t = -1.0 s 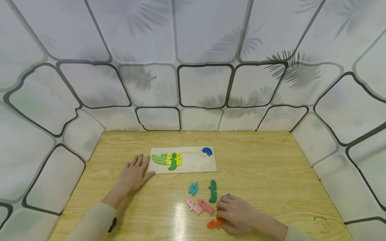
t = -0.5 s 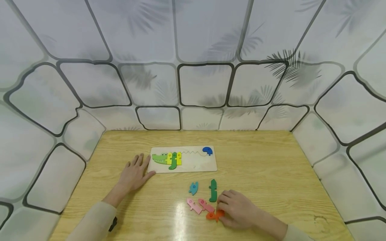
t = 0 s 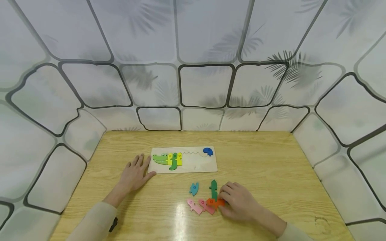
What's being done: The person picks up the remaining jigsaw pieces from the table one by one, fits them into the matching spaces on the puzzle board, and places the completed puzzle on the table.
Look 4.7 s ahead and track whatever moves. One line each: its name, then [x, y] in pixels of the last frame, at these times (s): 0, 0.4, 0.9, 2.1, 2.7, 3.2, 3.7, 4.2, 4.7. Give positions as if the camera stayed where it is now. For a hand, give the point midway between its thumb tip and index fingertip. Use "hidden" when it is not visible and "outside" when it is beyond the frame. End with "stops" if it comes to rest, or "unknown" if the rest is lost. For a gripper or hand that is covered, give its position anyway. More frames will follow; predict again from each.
orange puzzle piece: [215, 203] [216, 196] [214, 189] [204, 176] [199, 171] [195, 168] [193, 162] [191, 160] [188, 159]
right hand: [218, 203] [218, 197] [217, 190] [206, 179] [201, 174] [197, 170] [196, 165] [194, 162] [192, 160]

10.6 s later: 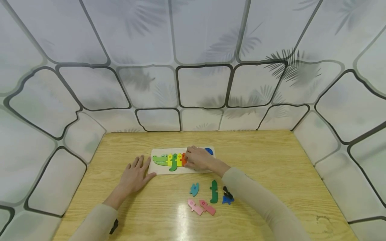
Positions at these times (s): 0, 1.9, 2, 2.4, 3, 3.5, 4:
right hand: [185, 162] [184, 162] [184, 162] [184, 162] [187, 165] [188, 169] [188, 174]

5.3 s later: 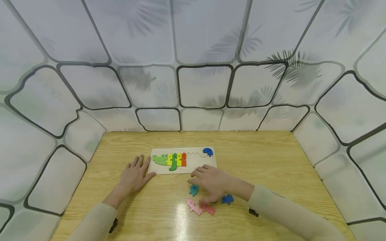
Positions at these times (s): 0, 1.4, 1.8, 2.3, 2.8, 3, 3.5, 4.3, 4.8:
light pink puzzle piece: [194, 207] [194, 207] [193, 206] [193, 207] [193, 207] [193, 207] [192, 208] [191, 200] [190, 192]
right hand: [192, 191] [193, 205] [191, 206] [190, 206] [190, 207] [190, 207] [189, 207] [187, 199] [188, 191]

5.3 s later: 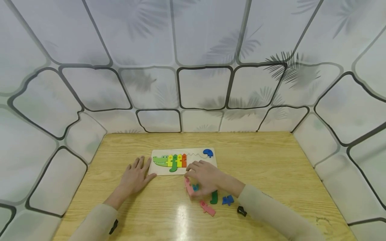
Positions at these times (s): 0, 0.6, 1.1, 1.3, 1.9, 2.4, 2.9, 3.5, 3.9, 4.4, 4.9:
light pink puzzle piece: [189, 187] [188, 179] [187, 174] [187, 172] [188, 166] [189, 164] stops
right hand: [187, 185] [186, 178] [185, 172] [185, 170] [187, 165] [188, 163] [188, 162] stops

